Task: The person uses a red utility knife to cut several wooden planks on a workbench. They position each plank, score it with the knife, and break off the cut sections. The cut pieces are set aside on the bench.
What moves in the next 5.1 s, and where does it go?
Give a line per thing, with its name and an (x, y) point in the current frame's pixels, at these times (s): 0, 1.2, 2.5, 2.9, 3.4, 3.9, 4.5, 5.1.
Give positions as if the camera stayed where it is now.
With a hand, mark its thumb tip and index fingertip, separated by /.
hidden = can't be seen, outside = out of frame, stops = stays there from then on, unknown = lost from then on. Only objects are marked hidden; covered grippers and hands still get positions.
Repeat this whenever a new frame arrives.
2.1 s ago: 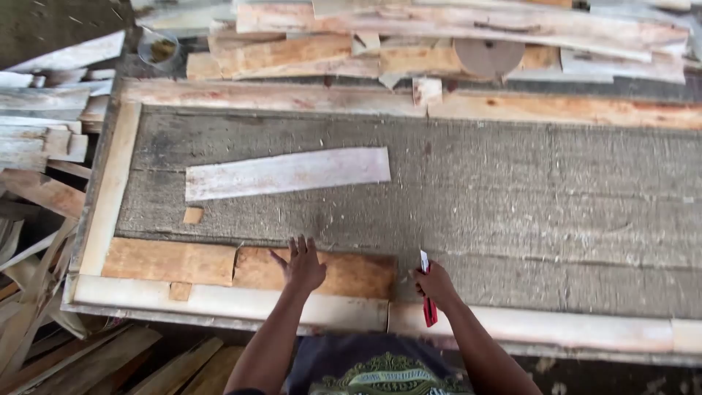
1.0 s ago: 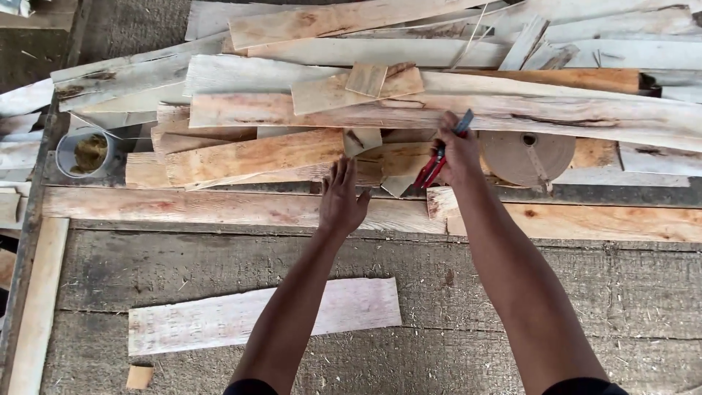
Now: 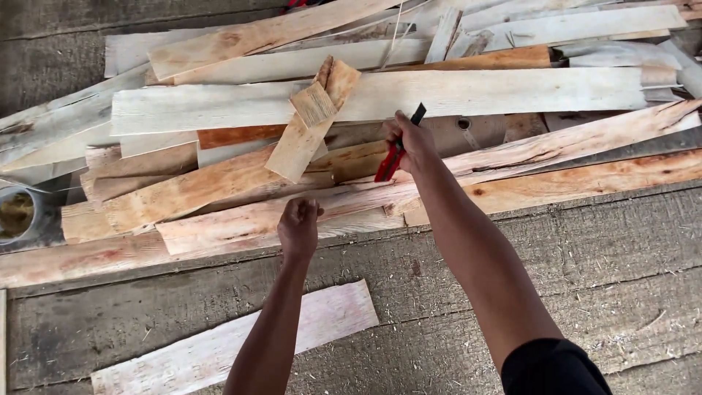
red utility knife: (398, 145) (492, 273) (439, 136) (444, 122) (534, 104) (561, 257) outside outside
long white plank: (389, 95) (475, 224) (392, 235) stops
long orange plank with pink underside: (439, 68) (439, 68) (376, 97) (383, 90) (528, 42) (561, 183) (443, 373) (452, 359)
short tan wood strip: (313, 121) (313, 121) (355, 147) (355, 147) (364, 165) (344, 207) hidden hidden
small square tan wood piece: (313, 104) (313, 104) (313, 104) (373, 110) (396, 136) (370, 199) hidden hidden
left hand: (313, 203)/(313, 202) (299, 291)/(299, 273) (344, 193)/(346, 182) (345, 193)/(349, 182) (353, 204)/(339, 192) (368, 291)/(367, 269) outside/(334, 393) outside/(387, 389)
right hand: (395, 112)/(397, 124) (497, 249)/(510, 250) (441, 101)/(438, 116) (449, 91)/(446, 100) (580, 62)/(581, 68) (614, 233)/(603, 231) (506, 369)/(491, 366) outside

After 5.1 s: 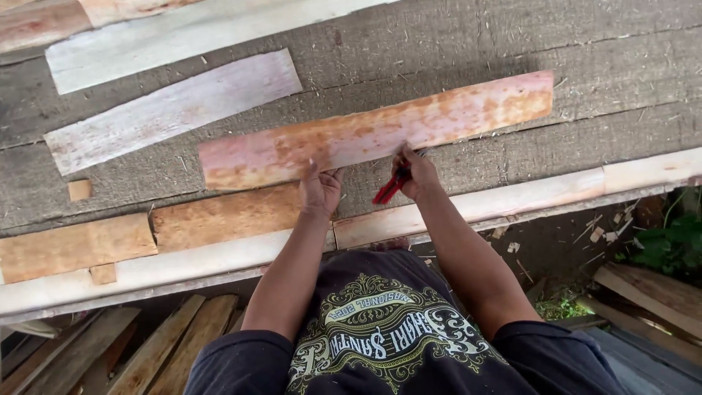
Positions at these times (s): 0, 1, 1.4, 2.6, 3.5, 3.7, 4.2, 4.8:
red utility knife: (395, 182) (437, 191) (384, 217) (341, 149) (345, 163) (347, 176) (350, 191) (350, 162)
long orange plank with pink underside: (378, 132) (492, 116) (471, 123) stops
left hand: (315, 158)/(318, 151) (334, 163)/(325, 142) (347, 166)/(342, 130) (325, 169)/(329, 131) (312, 165)/(328, 126) (328, 166)/(326, 130) (328, 165)/(327, 129) (322, 166)/(328, 128)
right hand: (403, 146)/(403, 148) (439, 161)/(440, 168) (392, 187)/(382, 189) (332, 160)/(342, 160) (339, 177)/(344, 174) (337, 189)/(345, 188) (343, 201)/(352, 200) (345, 170)/(352, 171)

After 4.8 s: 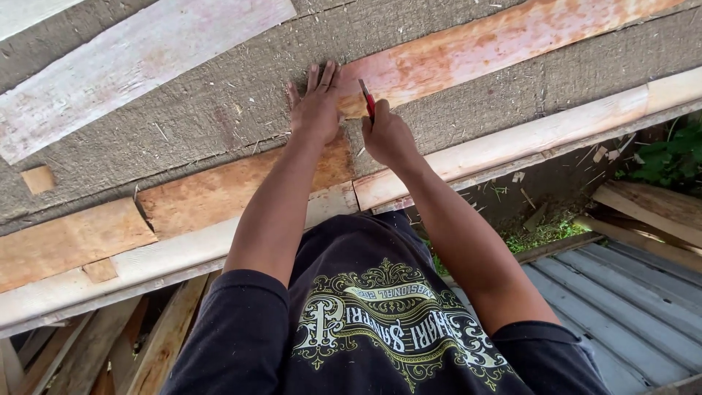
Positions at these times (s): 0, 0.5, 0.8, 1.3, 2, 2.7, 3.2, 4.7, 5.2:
red utility knife: (371, 108) (361, 88) (360, 88) (358, 85) (375, 133) (372, 108) (362, 90) (360, 85) (365, 93)
right hand: (365, 118)/(374, 119) (354, 100)/(365, 100) (353, 98)/(364, 100) (353, 98)/(361, 100) (368, 146)/(377, 143) (366, 121)/(374, 121) (355, 104)/(367, 104) (352, 96)/(364, 98) (353, 94)/(364, 95)

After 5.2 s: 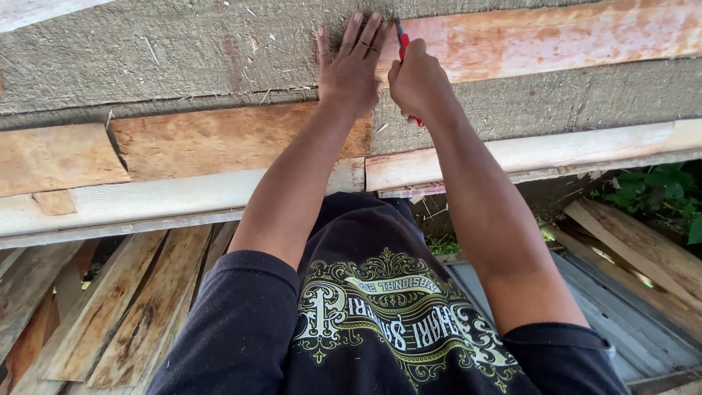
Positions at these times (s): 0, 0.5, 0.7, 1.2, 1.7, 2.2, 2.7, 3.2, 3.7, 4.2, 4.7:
red utility knife: (407, 64) (407, 76) (407, 91) (404, 121) (408, 67) (405, 60) (406, 82) (403, 123) (408, 96) (406, 76) (405, 87)
left hand: (366, 78)/(386, 23) (371, 84)/(386, 25) (365, 86)/(382, 22) (371, 85)/(384, 20) (359, 82)/(384, 24) (352, 82)/(385, 23) (364, 86)/(388, 24) (374, 91)/(386, 24) (362, 87)/(385, 27) (369, 89)/(388, 26) (358, 82)/(385, 25)
right hand: (394, 61)/(404, 65) (396, 76)/(404, 80) (397, 95)/(406, 98) (395, 134)/(405, 133) (396, 72)/(406, 80) (394, 63)/(404, 68) (398, 89)/(407, 95) (395, 135)/(408, 129) (401, 103)/(410, 104) (397, 86)/(408, 89) (396, 98)/(405, 100)

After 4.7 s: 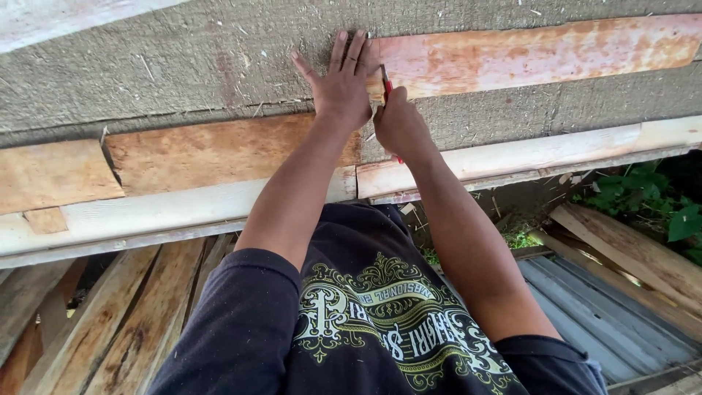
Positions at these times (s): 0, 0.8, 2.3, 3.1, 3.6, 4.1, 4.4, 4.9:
red utility knife: (389, 98) (389, 132) (418, 108) (397, 121) (407, 111) (377, 72) (378, 75) (378, 90)
long orange plank with pink underside: (529, 56) (529, 56) (544, 66) (528, 57) (543, 51) (545, 45) stops
small orange-pink wood offcut: hidden hidden hidden (337, 50) (354, 55) (354, 61) stops
left hand: (346, 94)/(369, 41) (366, 97)/(369, 35) (369, 64)/(368, 69) (352, 63)/(337, 73) (364, 62)/(353, 73) (364, 67)/(349, 68) (364, 66)/(349, 67) (363, 69)/(349, 73)
right hand: (382, 108)/(390, 110) (380, 143)/(388, 146) (429, 75)/(427, 84) (408, 92)/(401, 104) (405, 101)/(407, 105) (366, 83)/(376, 87) (369, 84)/(379, 85) (370, 108)/(377, 106)

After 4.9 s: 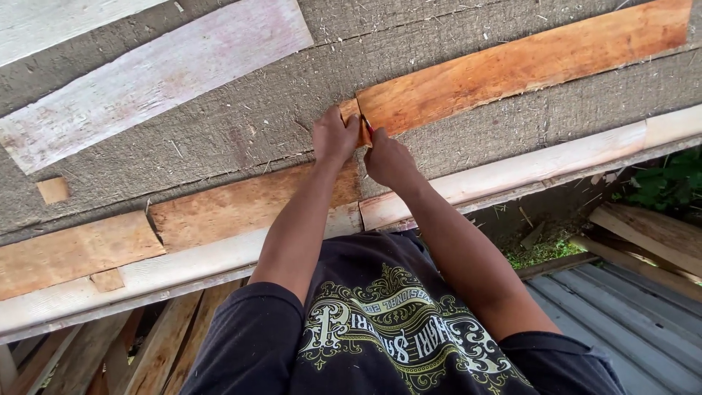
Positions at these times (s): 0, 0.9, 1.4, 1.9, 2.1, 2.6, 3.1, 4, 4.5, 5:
red utility knife: (372, 136) (382, 162) (373, 147) (375, 154) (396, 151) (384, 127) (368, 110) outside (407, 7) (352, 163)
small orange-pink wood offcut: (351, 114) (350, 114) (351, 113) (344, 115) (317, 86) (308, 41) (308, 41) outside outside hidden
left hand: (358, 119)/(346, 124) (354, 116)/(344, 121) (359, 120)/(346, 120) (345, 110)/(338, 106) (306, 98)/(317, 99) (357, 136)/(357, 122) (351, 129)/(351, 115) (286, 11)/outside (304, 90)/(302, 77) (309, 195)/(294, 160)
right hand: (366, 152)/(374, 149) (375, 174)/(384, 170) (367, 159)/(376, 157) (365, 159)/(375, 156) (382, 151)/(393, 150) (379, 140)/(389, 133) (362, 131)/(375, 130) (314, 9)/(330, 1) (383, 10)/(396, 9) (356, 176)/(354, 153)

